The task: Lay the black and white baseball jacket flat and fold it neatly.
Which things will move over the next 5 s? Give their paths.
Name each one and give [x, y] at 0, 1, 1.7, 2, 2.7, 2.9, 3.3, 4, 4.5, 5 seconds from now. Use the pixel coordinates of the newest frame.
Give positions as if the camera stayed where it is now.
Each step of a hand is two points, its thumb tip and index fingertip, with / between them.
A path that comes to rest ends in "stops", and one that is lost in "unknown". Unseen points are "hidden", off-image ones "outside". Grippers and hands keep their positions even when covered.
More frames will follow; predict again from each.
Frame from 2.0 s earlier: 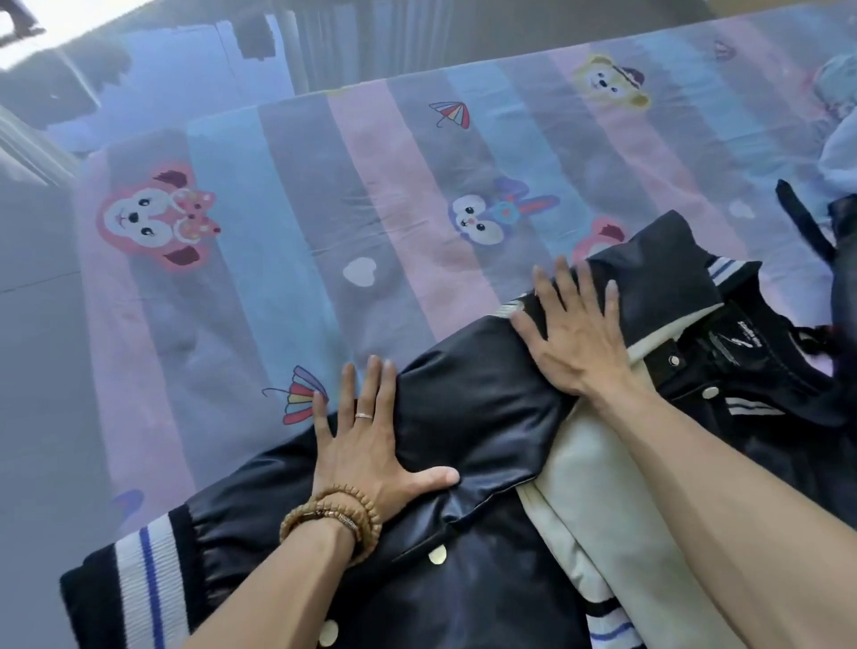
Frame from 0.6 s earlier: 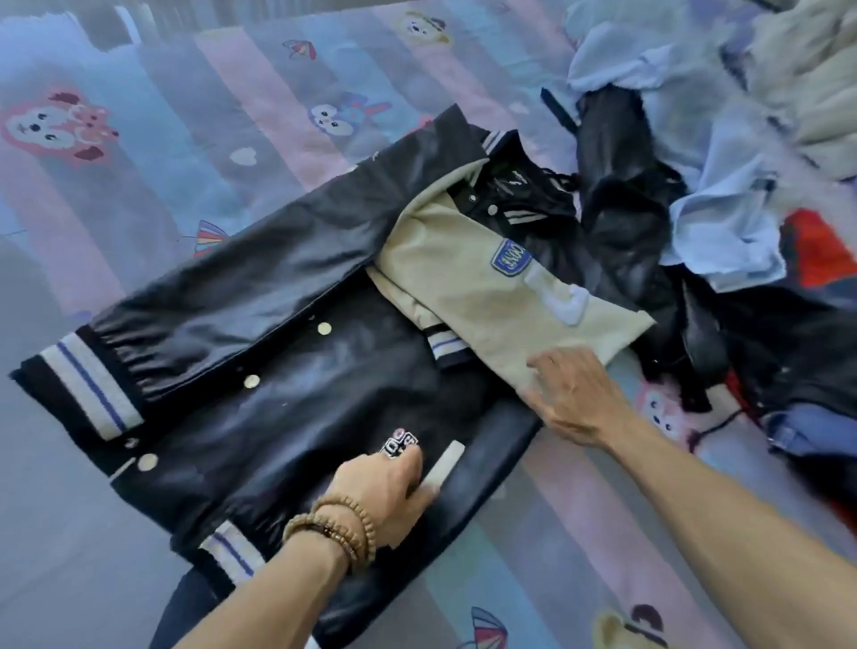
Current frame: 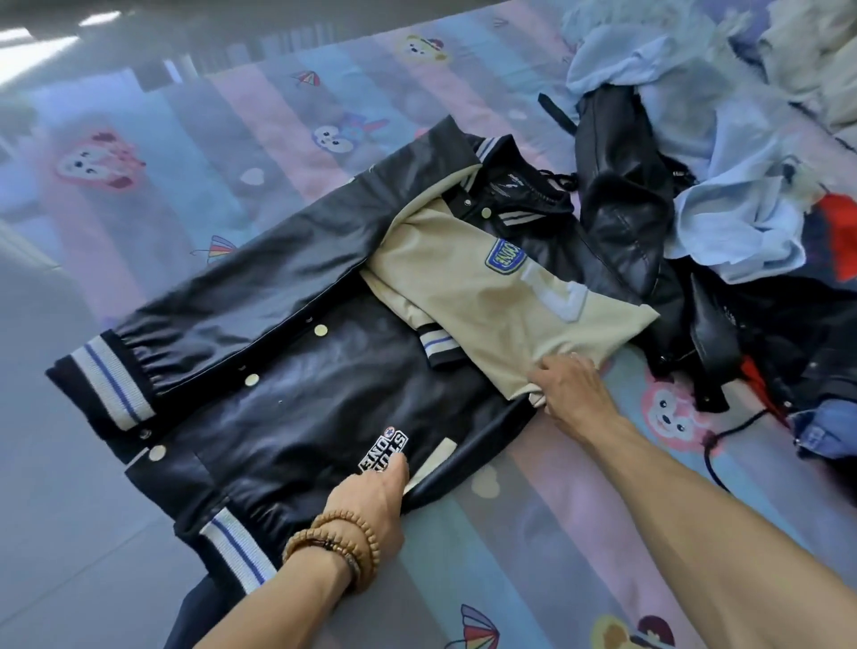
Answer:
black and white baseball jacket: [355, 328] [339, 306] [359, 290] [347, 300] [302, 302] [290, 300] [298, 255] [367, 276] [357, 285] [324, 384]
left hand: [384, 507]/[398, 474] [375, 361]/[383, 326] [434, 333]/[410, 284] [391, 396]/[404, 309] [150, 332]/[140, 336] [133, 335]/[138, 306] [184, 243]/[190, 261] [250, 255]/[220, 265] [248, 265]/[244, 252] [238, 382]/[292, 368]
right hand: [566, 416]/[547, 400] [412, 264]/[409, 264] [474, 238]/[491, 212] [430, 325]/[453, 296] [248, 478]/[281, 495] [213, 490]/[289, 495] [320, 410]/[301, 408] [420, 371]/[425, 389] [248, 382]/[307, 324] [366, 604]/[386, 502]

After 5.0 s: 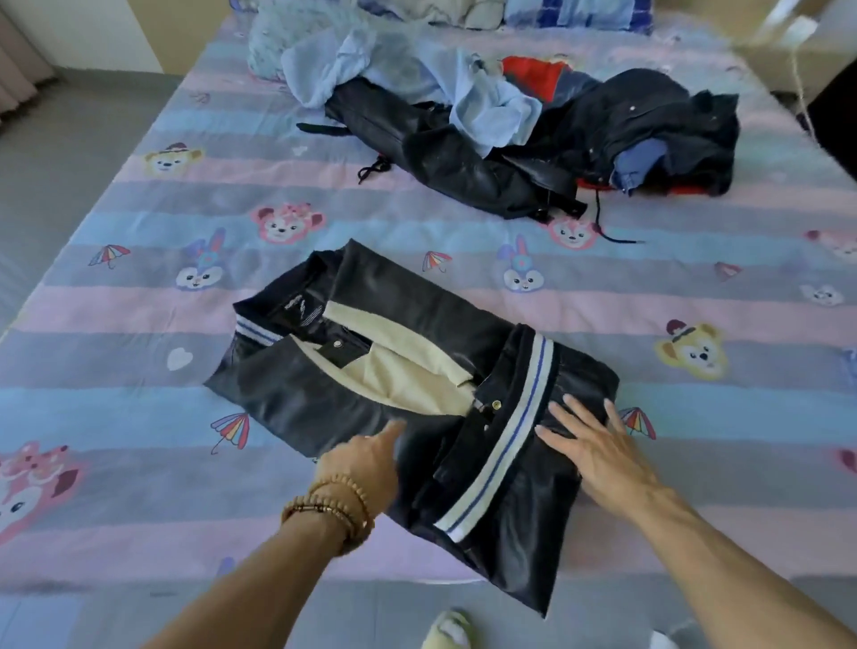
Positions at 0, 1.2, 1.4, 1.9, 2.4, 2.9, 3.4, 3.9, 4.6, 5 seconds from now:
black and white baseball jacket: [428, 401] [355, 348] [339, 332] [322, 348] [330, 349] [338, 339] [341, 351] [423, 361] [735, 430] [746, 428]
left hand: [388, 460]/[400, 417] [328, 375]/[333, 373] [256, 323]/[289, 352] [127, 344]/[212, 347] [231, 350]/[247, 375] [271, 336]/[239, 317] [271, 366]/[215, 403] [336, 314]/[326, 339] [695, 351]/[663, 353] [669, 355]/[636, 354]
right hand: [591, 460]/[534, 412] [453, 273]/[439, 280] [348, 235]/[338, 244] [279, 262]/[290, 217] [326, 249]/[352, 255] [330, 281]/[321, 263] [363, 260]/[390, 256] [503, 264]/[515, 278] outside [796, 344]/[816, 335]

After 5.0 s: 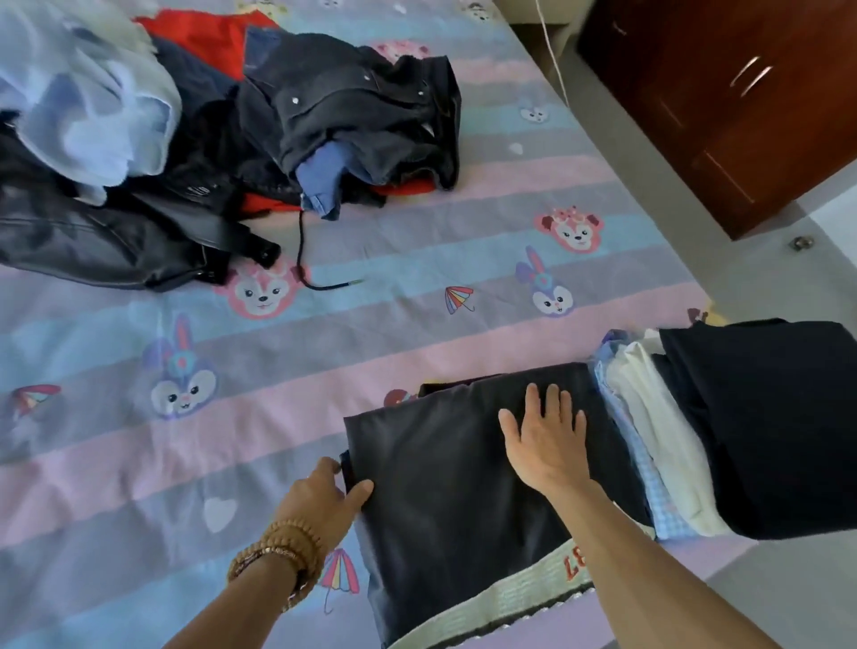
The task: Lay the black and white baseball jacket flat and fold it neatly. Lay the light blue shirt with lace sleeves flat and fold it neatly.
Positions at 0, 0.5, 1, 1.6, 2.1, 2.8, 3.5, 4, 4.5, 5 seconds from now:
black and white baseball jacket: [489, 495] [500, 430] stops
light blue shirt with lace sleeves: [83, 94] [83, 94] [114, 98] [56, 249] outside outside hidden hidden hidden hidden
left hand: [364, 475]/[339, 469] [108, 443]/[55, 367] [109, 436]/[67, 363] outside unknown
right hand: [505, 410]/[532, 382] [145, 330]/[148, 285] [137, 173]/[136, 176] outside outside unknown

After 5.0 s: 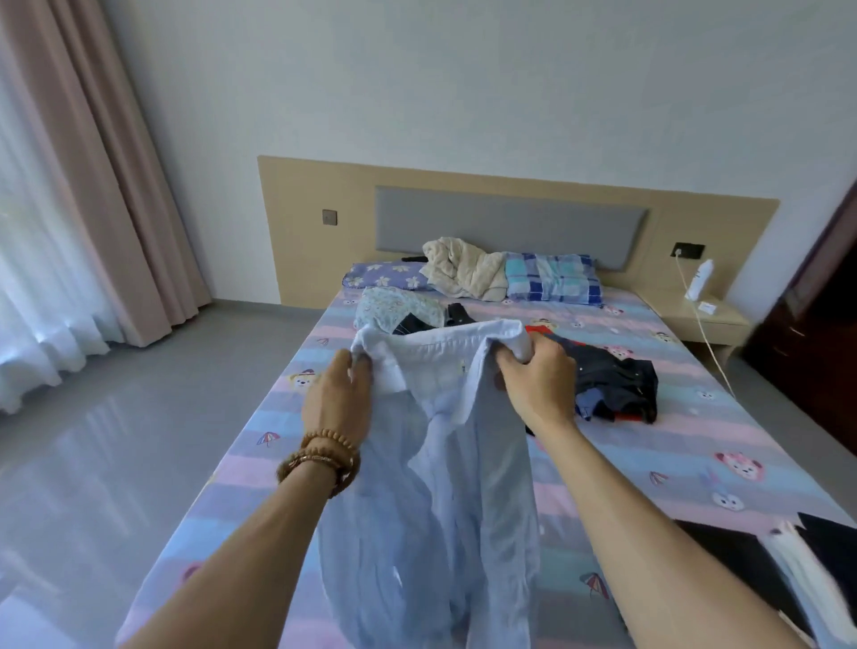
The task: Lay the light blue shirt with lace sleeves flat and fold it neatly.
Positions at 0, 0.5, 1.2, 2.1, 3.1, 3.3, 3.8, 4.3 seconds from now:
light blue shirt with lace sleeves: [431, 488] [399, 474] [401, 515] [368, 520] [384, 538] [384, 538] [397, 505] [414, 484]
left hand: [360, 350]/[354, 374] [362, 282]/[358, 281] [393, 406]/[387, 396] [283, 438]/[270, 446] [370, 474]/[375, 470] [419, 495]/[431, 486] [508, 474]/[509, 474] [517, 454]/[517, 456]
right hand: [501, 346]/[507, 360] [478, 290]/[488, 296] [424, 399]/[435, 393] [328, 442]/[328, 441] [426, 485]/[438, 480] [466, 529]/[464, 528] [511, 501]/[515, 508] [568, 491]/[573, 497]

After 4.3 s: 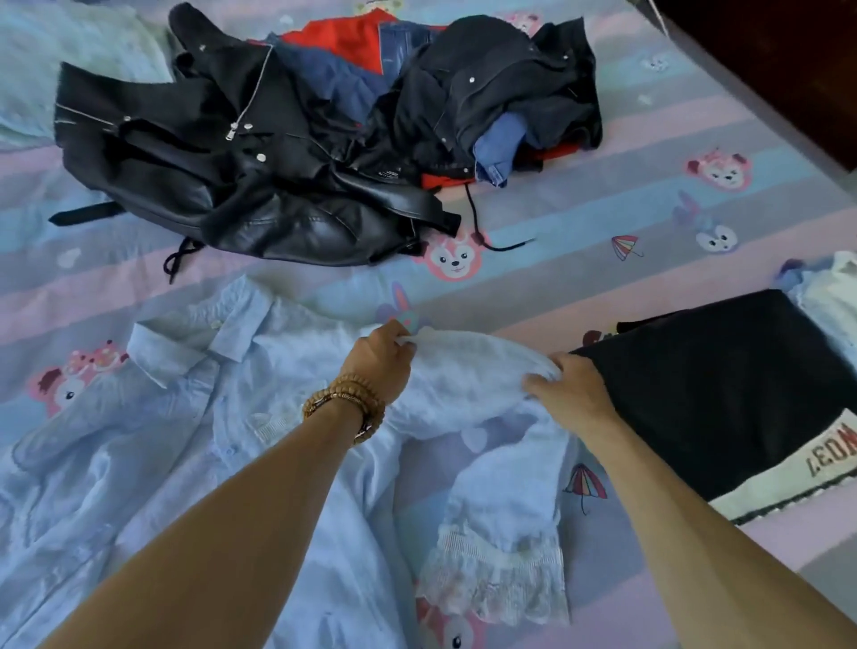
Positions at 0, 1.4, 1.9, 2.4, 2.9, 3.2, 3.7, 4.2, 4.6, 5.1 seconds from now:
light blue shirt with lace sleeves: [228, 488] [248, 414] [197, 490] [160, 545] [215, 563] [207, 585] [205, 594] outside outside [204, 612]
left hand: [406, 341]/[408, 341] [114, 276]/[122, 267] [41, 482]/[44, 471] outside outside outside outside outside outside outside
right hand: [521, 378]/[530, 382] [238, 256]/[234, 257] [177, 382]/[175, 357] outside outside outside outside outside outside outside

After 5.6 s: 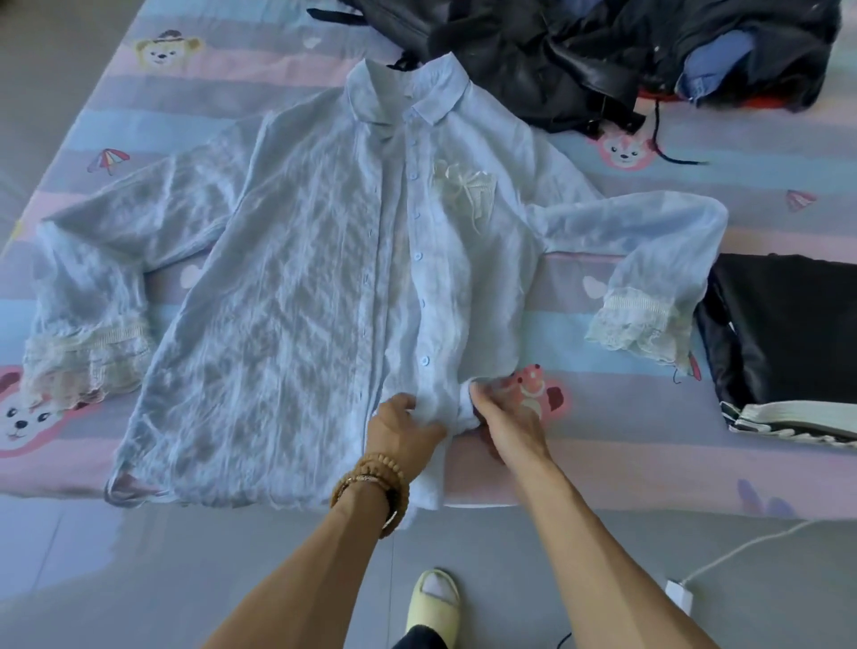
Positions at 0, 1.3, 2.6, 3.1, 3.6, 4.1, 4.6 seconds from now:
light blue shirt with lace sleeves: [375, 274] [371, 277] [385, 284] [384, 286] [381, 302] stops
left hand: [447, 420]/[420, 409] [348, 335]/[337, 342] [378, 358]/[347, 340] [369, 365]/[388, 349] [391, 479]/[381, 478] [377, 498]/[365, 533] [419, 476]/[409, 432]
right hand: [472, 385]/[464, 404] [511, 321]/[500, 326] [537, 345]/[555, 325] [546, 352]/[558, 361] [595, 490]/[600, 488] [635, 506]/[642, 543] [556, 455]/[562, 451]

